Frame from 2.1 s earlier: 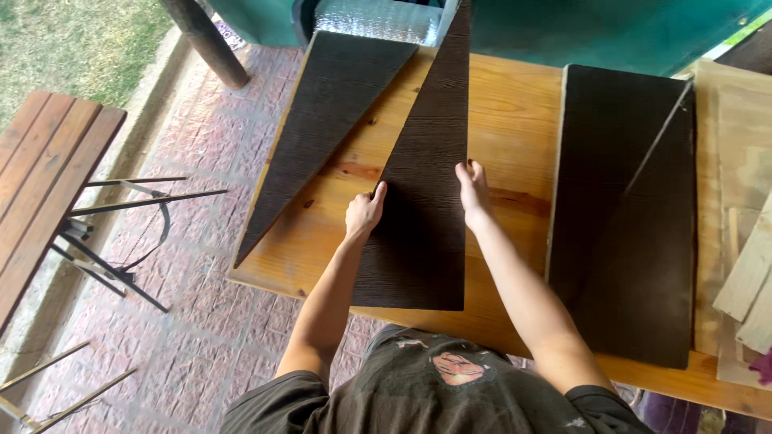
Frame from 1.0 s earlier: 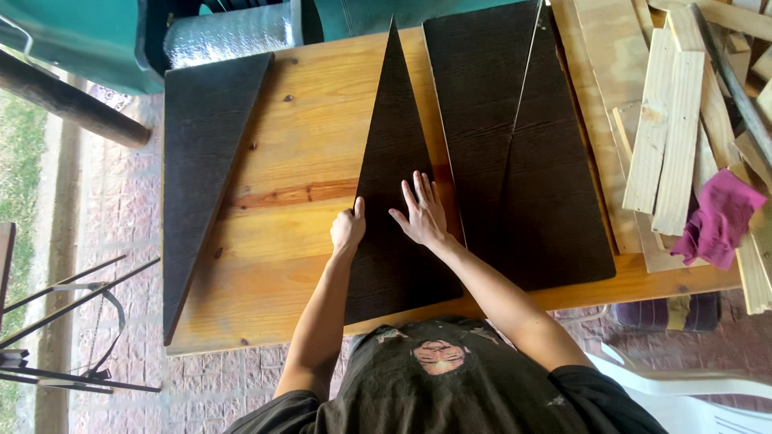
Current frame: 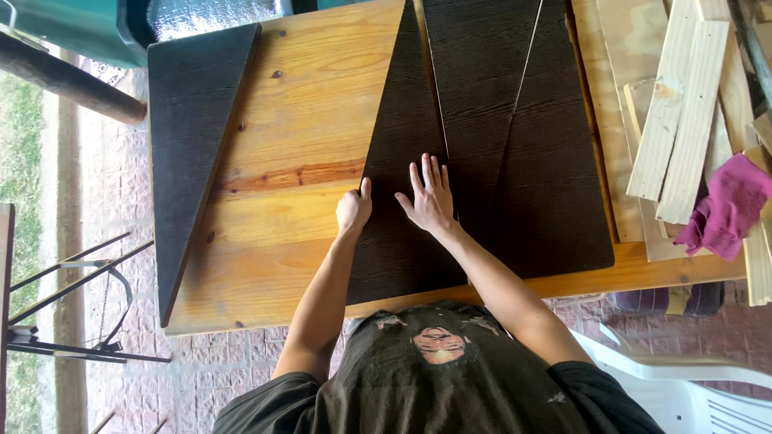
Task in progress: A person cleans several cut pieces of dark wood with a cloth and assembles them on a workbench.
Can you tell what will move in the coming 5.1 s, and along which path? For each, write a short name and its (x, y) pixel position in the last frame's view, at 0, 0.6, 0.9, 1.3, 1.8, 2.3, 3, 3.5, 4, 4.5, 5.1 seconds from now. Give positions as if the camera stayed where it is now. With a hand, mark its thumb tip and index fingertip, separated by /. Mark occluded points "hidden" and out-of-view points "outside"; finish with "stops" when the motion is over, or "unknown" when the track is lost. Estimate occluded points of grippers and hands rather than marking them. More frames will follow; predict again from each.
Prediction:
left hand: (369, 177)/(366, 200) (374, 176)/(368, 198) (375, 183)/(363, 193) (385, 192)/(363, 192) (384, 192)/(363, 190) (384, 196)/(362, 189) (383, 203)/(363, 192) (384, 204)/(361, 187) (419, 230)/(401, 203) (419, 229)/(402, 204) (417, 236)/(400, 207)
right hand: (394, 194)/(410, 164) (397, 193)/(414, 163) (397, 194)/(415, 164) (398, 193)/(415, 164) (398, 193)/(416, 164) (399, 190)/(415, 164) (399, 189)/(416, 165) (411, 192)/(421, 171) (418, 217)/(429, 191) stops

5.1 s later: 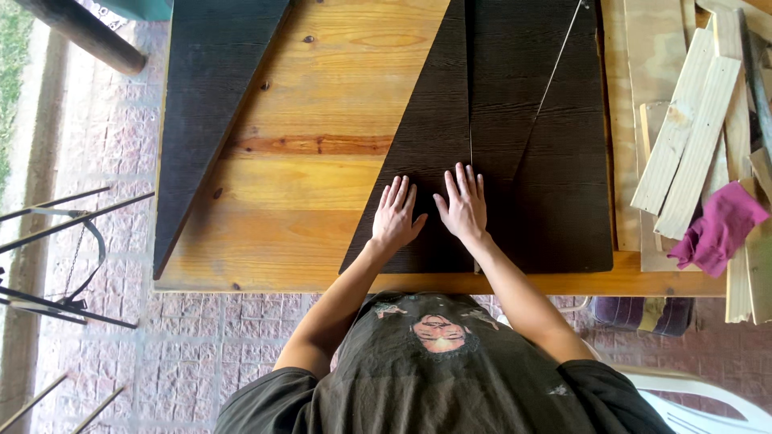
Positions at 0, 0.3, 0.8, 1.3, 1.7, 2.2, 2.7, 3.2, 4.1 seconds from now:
magenta cloth: (720, 228) (720, 228) (720, 228) (720, 228) (720, 228) (720, 228) (720, 228) (731, 218) (701, 200)
left hand: (428, 215)/(416, 184) (421, 229)/(406, 193) (420, 228)/(405, 192) (420, 229)/(405, 194) (462, 225)/(465, 210) (579, 235)/(578, 232) (643, 232)/(659, 219) (651, 226)/(664, 202) (621, 222)/(634, 193)
right hand: (433, 194)/(446, 171) (420, 206)/(435, 183) (419, 204)/(433, 182) (419, 207)/(433, 185) (466, 214)/(472, 194) (617, 252)/(622, 245) (691, 268)/(710, 265) (688, 236)/(742, 230) (708, 236)/(721, 219)

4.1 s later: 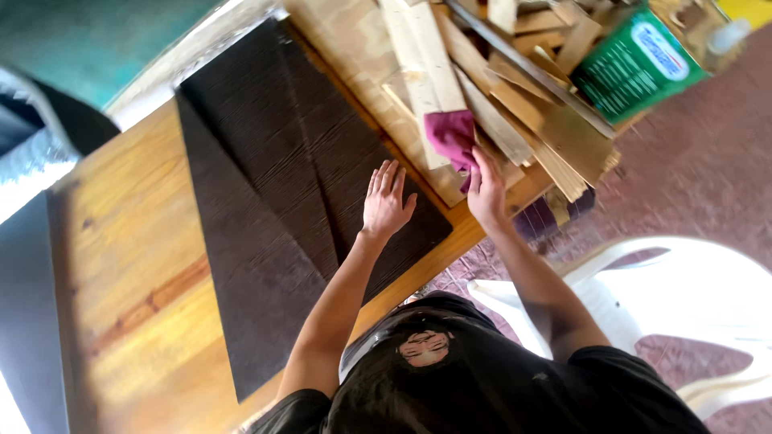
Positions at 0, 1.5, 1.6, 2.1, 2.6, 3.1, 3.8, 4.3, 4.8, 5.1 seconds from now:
magenta cloth: (452, 139) (297, 283) (299, 278) (320, 316) (326, 324) (318, 330) (293, 340) (286, 330) (297, 328) (271, 338)
left hand: (416, 194)/(404, 168) (303, 339)/(290, 327) (303, 339)/(286, 325) (298, 342)/(281, 332) (314, 348)/(285, 331) (309, 354)/(289, 336) (271, 375)/(255, 366) (270, 376)/(254, 367) (269, 382)/(254, 373) (265, 382)/(238, 372)
right hand: (474, 164)/(470, 147) (289, 312)/(282, 267) (299, 304)/(284, 271) (328, 336)/(319, 320) (322, 341)/(311, 327) (318, 347)/(305, 337) (304, 359)/(283, 354) (291, 346)/(273, 340) (305, 345)/(286, 339) (281, 354)/(260, 352)

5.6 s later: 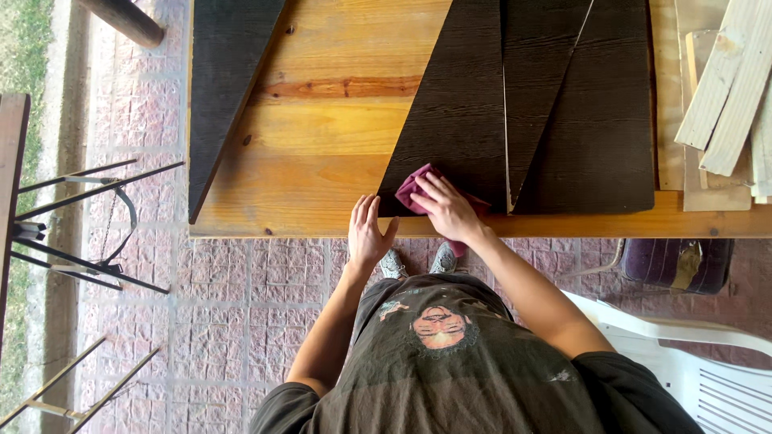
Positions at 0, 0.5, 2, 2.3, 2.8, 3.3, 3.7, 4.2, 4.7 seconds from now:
magenta cloth: (422, 192) (395, 195) (398, 186) (411, 193) (408, 171) (437, 181) (427, 175) (460, 170) (461, 179)
left hand: (399, 218)/(378, 196) (377, 206)/(370, 192) (396, 209)/(379, 188) (409, 216)/(388, 188) (406, 214)/(393, 187) (406, 213)/(396, 193) (418, 211)/(407, 186) stops
right hand: (430, 207)/(410, 196) (393, 222)/(372, 212) (400, 202)/(379, 190) (413, 212)/(395, 198) (408, 188)/(394, 170) (437, 199)/(427, 180) (422, 194)/(415, 175) (451, 185)/(449, 162) (447, 192)/(451, 171)

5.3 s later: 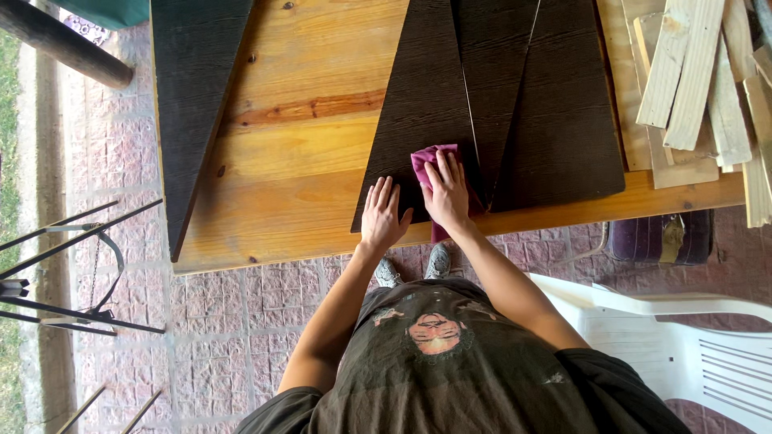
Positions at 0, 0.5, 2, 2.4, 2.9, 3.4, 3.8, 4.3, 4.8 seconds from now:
magenta cloth: (435, 171) (446, 158) (439, 161) (420, 158) (438, 163) (413, 167) (416, 152) (396, 167) (397, 137)
left hand: (412, 208)/(399, 184) (412, 208)/(398, 185) (411, 208)/(398, 184) (411, 208)/(398, 185) (418, 196)/(398, 178) (415, 197)/(398, 179) (408, 198)/(397, 180) (390, 202)/(384, 186) (392, 194)/(383, 176)
right hand: (421, 181)/(424, 162) (429, 163)/(436, 144) (427, 171)/(427, 152) (409, 169)/(408, 151) (427, 176)/(425, 156) (411, 185)/(402, 167) (408, 167)/(403, 146) (390, 184)/(383, 167) (389, 149)/(383, 132)

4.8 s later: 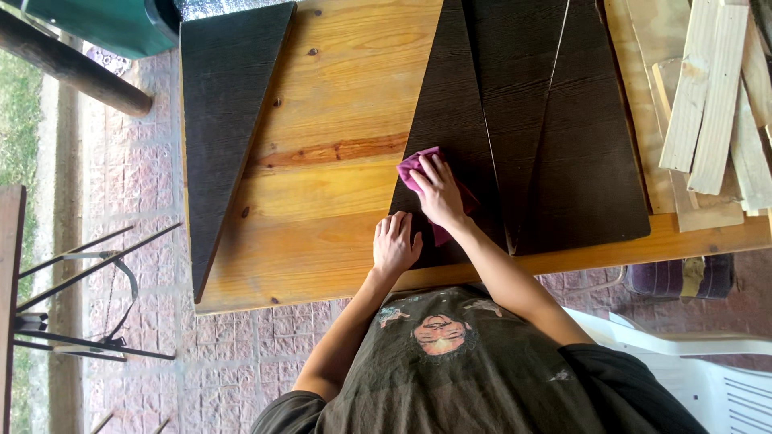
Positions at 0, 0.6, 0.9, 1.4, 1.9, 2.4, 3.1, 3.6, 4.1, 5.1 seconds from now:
magenta cloth: (423, 175) (439, 190) (422, 177) (427, 204) (436, 186) (462, 180) (467, 183) (451, 181) (464, 166) (457, 166)
left hand: (419, 233)/(410, 215) (421, 230)/(412, 213) (421, 229)/(412, 212) (421, 234)/(417, 223) (424, 230)/(422, 212) (427, 226)/(423, 210) (437, 220)/(430, 200) (438, 221)/(429, 200) (439, 221)/(430, 201) (443, 212)/(432, 188)
right hand: (415, 186)/(410, 170) (436, 204)/(428, 190) (416, 193)/(409, 176) (429, 224)/(415, 206) (429, 204)/(424, 185) (452, 193)/(450, 174) (455, 193)/(458, 171) (441, 195)/(439, 174) (452, 177)/(453, 154) (445, 178)/(445, 157)

